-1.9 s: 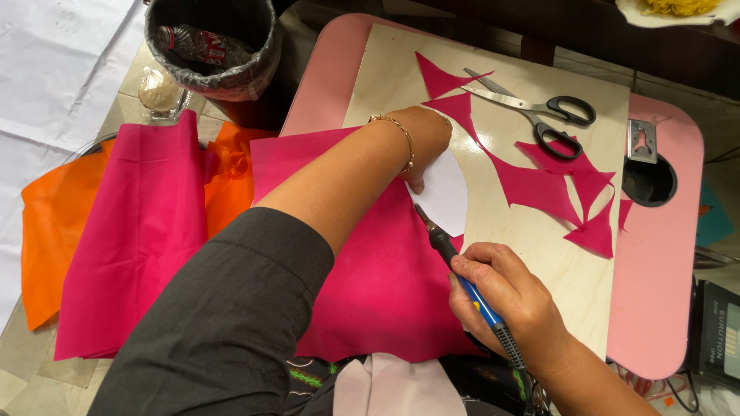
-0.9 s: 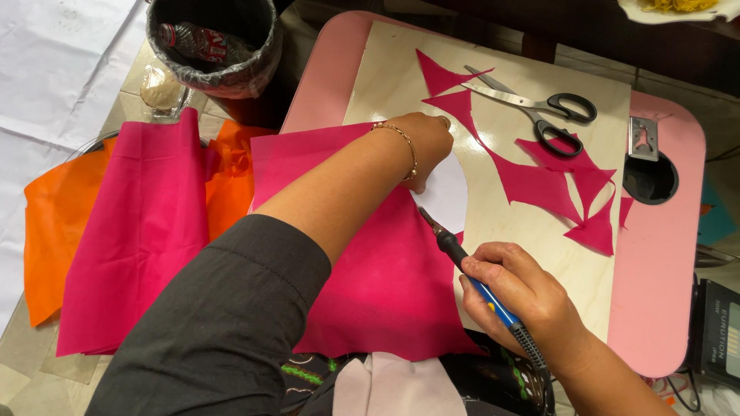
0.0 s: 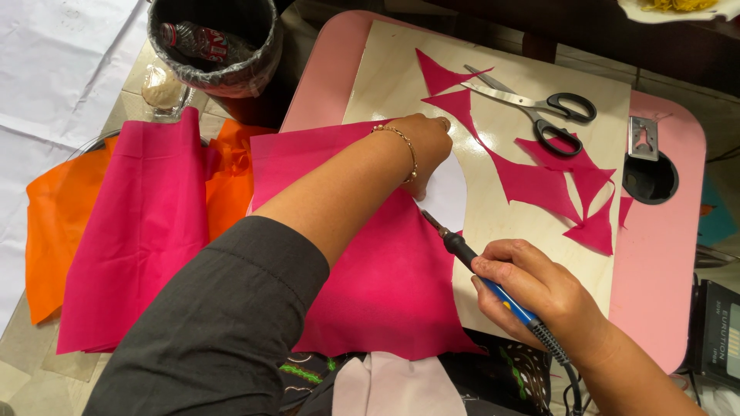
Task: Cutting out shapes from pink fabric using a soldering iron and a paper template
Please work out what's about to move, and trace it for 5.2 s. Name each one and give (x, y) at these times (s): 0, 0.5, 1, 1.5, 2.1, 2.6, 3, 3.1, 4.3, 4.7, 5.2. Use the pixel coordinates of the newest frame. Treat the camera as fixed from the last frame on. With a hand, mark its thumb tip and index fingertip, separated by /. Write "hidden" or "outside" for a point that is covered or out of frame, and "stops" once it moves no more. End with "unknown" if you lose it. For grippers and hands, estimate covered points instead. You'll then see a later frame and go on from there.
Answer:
blue and black soldering iron: (488, 280) (491, 281) (495, 282) (499, 280) (507, 281) (511, 286) (516, 290) (517, 291) (527, 296) (529, 298) (532, 300)
left hand: (415, 196)/(420, 168) (417, 200)/(421, 171) (419, 203)/(422, 171) (425, 211)/(428, 169) (424, 209)/(431, 168) (429, 211)/(433, 170) (436, 215)/(431, 173) (437, 218)/(434, 171) (444, 218)/(436, 170) (449, 223)/(435, 170) (451, 226)/(438, 169)
right hand: (479, 276)/(482, 264) (482, 276)/(484, 266) (487, 282)/(490, 269) (492, 284)/(495, 270) (502, 292)/(505, 273) (506, 293)/(508, 277) (510, 297)/(513, 281) (512, 298)/(514, 282) (522, 305)/(523, 288) (525, 308)/(526, 291) (529, 311)/(530, 294)

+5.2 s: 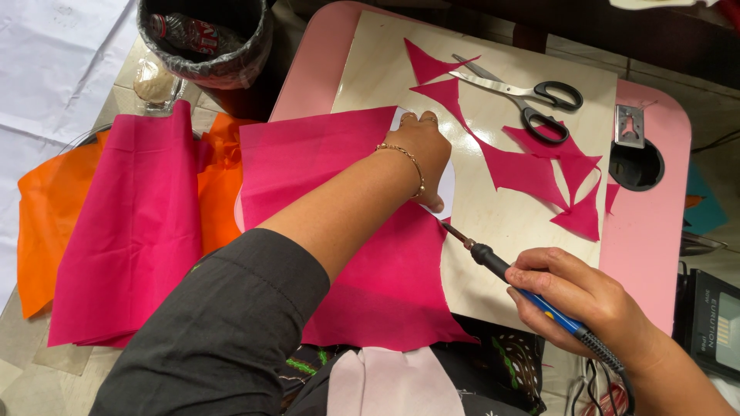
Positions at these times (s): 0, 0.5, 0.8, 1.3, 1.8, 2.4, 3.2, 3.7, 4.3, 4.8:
blue and black soldering iron: (517, 281) (521, 283) (523, 282) (565, 268) (556, 201) (543, 201) (542, 200) (546, 199) (549, 198) (555, 196)
right hand: (515, 292)/(515, 274) (519, 293)/(518, 277) (521, 295)/(521, 277) (551, 270)/(553, 258) (569, 195)/(563, 201) (552, 192)/(551, 199) (551, 191)/(550, 198) (554, 191)/(555, 196) (559, 189)/(559, 194) (566, 188)/(567, 191)

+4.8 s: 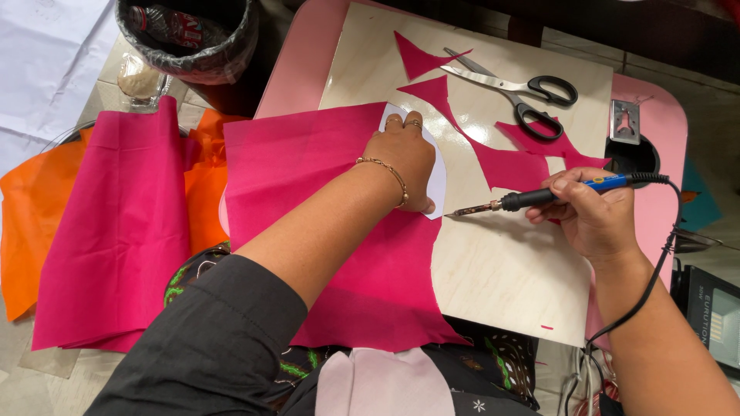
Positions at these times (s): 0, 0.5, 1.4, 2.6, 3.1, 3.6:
blue and black soldering iron: (546, 196) (726, 199) (635, 161) (627, 164) (627, 164) (642, 157)
pink fabric sheet with curved cut edge: (348, 245) (348, 245) (348, 245) (293, 206) (292, 198) (292, 198)
left hand: (431, 214)/(413, 163) (433, 215)/(411, 167) (431, 214)/(409, 167) (432, 214)/(415, 156) (426, 211)/(414, 159) (423, 205)/(407, 137)
right hand: (556, 188)/(558, 192) (698, 205)/(728, 202) (647, 185)/(620, 169) (355, 343)/(360, 291) (675, 181)/(630, 165) (647, 171)/(631, 164)

